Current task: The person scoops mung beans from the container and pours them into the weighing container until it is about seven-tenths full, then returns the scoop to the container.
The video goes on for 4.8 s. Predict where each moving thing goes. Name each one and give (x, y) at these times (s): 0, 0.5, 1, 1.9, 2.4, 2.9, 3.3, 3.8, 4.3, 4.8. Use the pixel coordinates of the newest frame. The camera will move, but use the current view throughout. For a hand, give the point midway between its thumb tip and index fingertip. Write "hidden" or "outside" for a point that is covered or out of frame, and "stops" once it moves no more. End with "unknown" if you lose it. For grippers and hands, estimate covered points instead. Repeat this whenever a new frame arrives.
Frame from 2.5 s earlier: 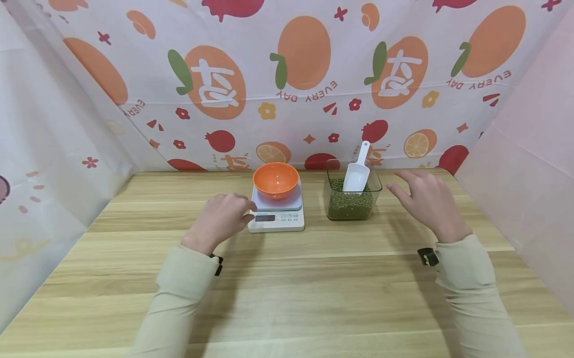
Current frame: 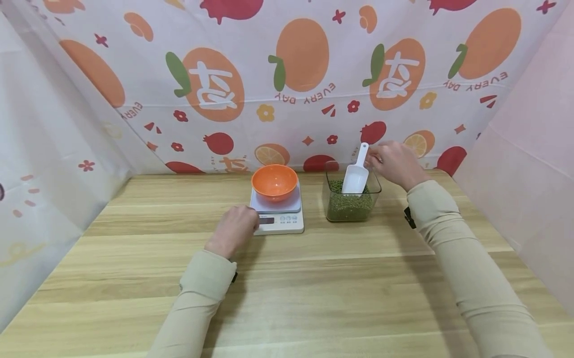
right hand: (355, 157) (350, 158) (345, 166) (354, 168) (356, 167) (356, 167) (354, 168) (354, 172) (357, 176) unknown

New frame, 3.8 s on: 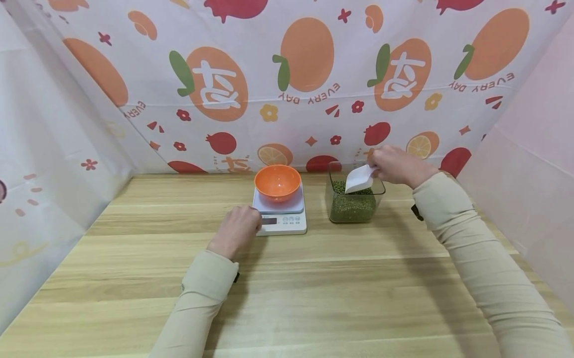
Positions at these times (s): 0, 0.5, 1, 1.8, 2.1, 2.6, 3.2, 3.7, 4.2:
white plastic scoop: (361, 177) (367, 182) (364, 185) (359, 189) (356, 190) (354, 192) stops

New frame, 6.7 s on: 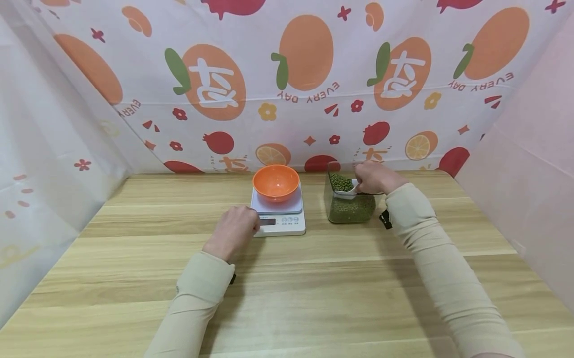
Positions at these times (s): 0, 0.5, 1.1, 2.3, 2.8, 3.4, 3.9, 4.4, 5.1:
white plastic scoop: (348, 190) (348, 188) (349, 185) (352, 182) (353, 180) (355, 178) (355, 176) (355, 174) (351, 170)
right hand: (344, 191) (347, 189) (349, 187) (355, 188) (357, 188) (357, 188) (358, 187) (358, 186) (354, 181)

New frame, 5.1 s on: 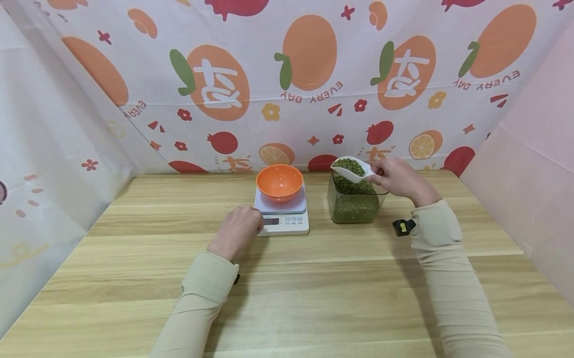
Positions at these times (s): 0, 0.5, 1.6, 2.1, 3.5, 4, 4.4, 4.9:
white plastic scoop: (354, 169) (346, 166) (326, 164) (319, 164) (306, 172) (305, 171) (303, 166) (301, 161)
right hand: (358, 181) (350, 177) (330, 174) (322, 172) (305, 175) (304, 170) (304, 164) (301, 155)

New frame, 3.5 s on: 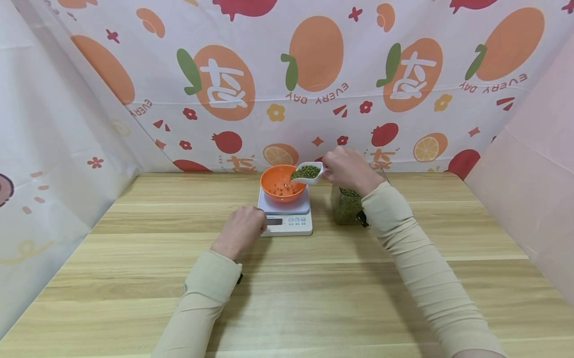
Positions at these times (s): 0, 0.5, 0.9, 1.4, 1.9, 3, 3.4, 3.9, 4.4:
white plastic scoop: (310, 173) (309, 171) (308, 167) (306, 162) (306, 162) (308, 161) (311, 156) (323, 152) (330, 151)
right hand: (309, 176) (309, 171) (309, 165) (306, 156) (305, 153) (306, 159) (312, 157) (323, 155) (330, 152)

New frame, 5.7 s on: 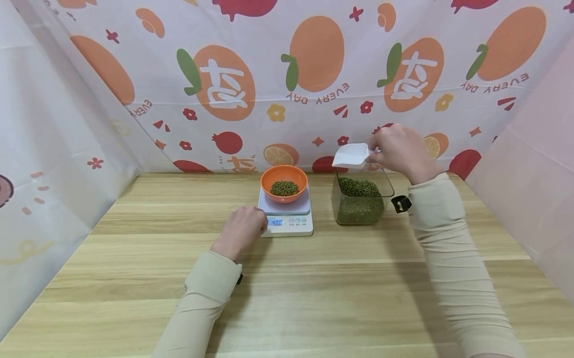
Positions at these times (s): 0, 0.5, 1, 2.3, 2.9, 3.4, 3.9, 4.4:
white plastic scoop: (353, 155) (363, 161) (369, 167) (371, 180) (372, 184) (371, 191) (369, 195) (365, 197)
right hand: (356, 156) (365, 160) (369, 166) (369, 176) (369, 181) (368, 186) (365, 189) (361, 192)

